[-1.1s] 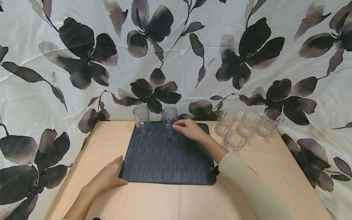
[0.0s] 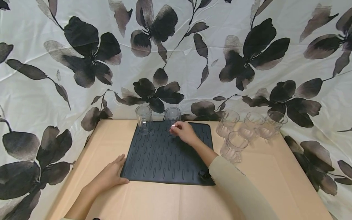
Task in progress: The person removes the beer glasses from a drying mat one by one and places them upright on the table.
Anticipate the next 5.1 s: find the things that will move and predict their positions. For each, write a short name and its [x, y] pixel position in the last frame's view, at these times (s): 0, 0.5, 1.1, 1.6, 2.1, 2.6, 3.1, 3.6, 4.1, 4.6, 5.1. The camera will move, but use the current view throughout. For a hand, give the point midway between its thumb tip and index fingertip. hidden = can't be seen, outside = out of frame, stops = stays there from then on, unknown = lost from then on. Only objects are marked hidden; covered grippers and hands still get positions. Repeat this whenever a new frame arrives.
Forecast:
clear glass beer mug: [173, 121] [175, 117] [190, 103] [209, 96] [232, 98] [246, 98] [251, 101] [248, 102] [239, 103] [228, 106] [221, 107]
left hand: [126, 172] [126, 172] [126, 172] [126, 172] [126, 172] [126, 172] [127, 166] [141, 141] [170, 120] [201, 107] [205, 108]
right hand: [170, 129] [173, 127] [189, 116] [207, 111] [230, 115] [246, 121] [251, 124] [245, 125] [235, 127] [220, 129] [215, 128]

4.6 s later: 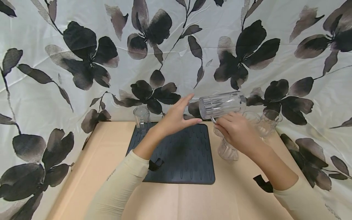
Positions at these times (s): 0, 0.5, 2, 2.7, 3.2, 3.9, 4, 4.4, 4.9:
clear glass beer mug: [222, 105] [216, 106] [206, 106] [219, 97] [249, 98] [265, 118] [266, 120] [259, 134] [254, 141]
left hand: [197, 107] [201, 108] [192, 114] [191, 113] [178, 128] [154, 147] [148, 151] [132, 162] [126, 170]
right hand: [216, 128] [211, 127] [219, 119] [232, 115] [259, 122] [279, 140] [280, 144] [274, 158] [267, 161]

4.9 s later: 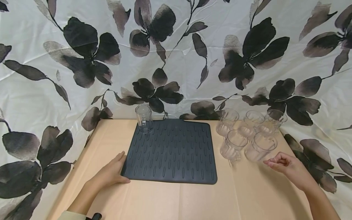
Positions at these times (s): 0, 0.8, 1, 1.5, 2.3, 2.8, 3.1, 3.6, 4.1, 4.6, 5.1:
right hand: [272, 166] [270, 166] [269, 165] [280, 158] [245, 127] [202, 113] [180, 111] [151, 119] [140, 126] [142, 128] [145, 128]

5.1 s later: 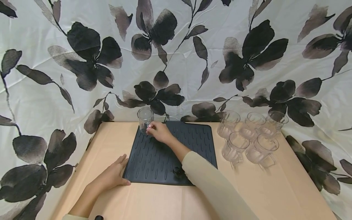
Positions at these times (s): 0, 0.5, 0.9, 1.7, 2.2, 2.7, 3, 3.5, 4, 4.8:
clear glass beer mug: [146, 121] [153, 113] [166, 104] [194, 88] [217, 91] [226, 101] [226, 103] [222, 107] [218, 112] [213, 106]
right hand: [147, 130] [154, 124] [166, 118] [199, 110] [220, 114] [227, 122] [226, 125] [220, 130] [215, 134] [231, 116]

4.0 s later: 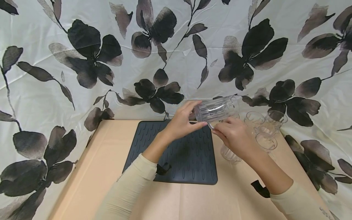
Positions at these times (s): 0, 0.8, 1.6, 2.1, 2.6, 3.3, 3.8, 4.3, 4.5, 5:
clear glass beer mug: [217, 109] [212, 103] [208, 105] [223, 98] [262, 92] [297, 107] [297, 125] [289, 140] [286, 143] [282, 147]
left hand: [204, 112] [200, 108] [195, 113] [195, 115] [177, 120] [150, 149] [132, 165] [129, 169] stops
right hand: [214, 132] [230, 114] [223, 117] [236, 113] [274, 110] [307, 126] [306, 143] [302, 156] [298, 159] [294, 162]

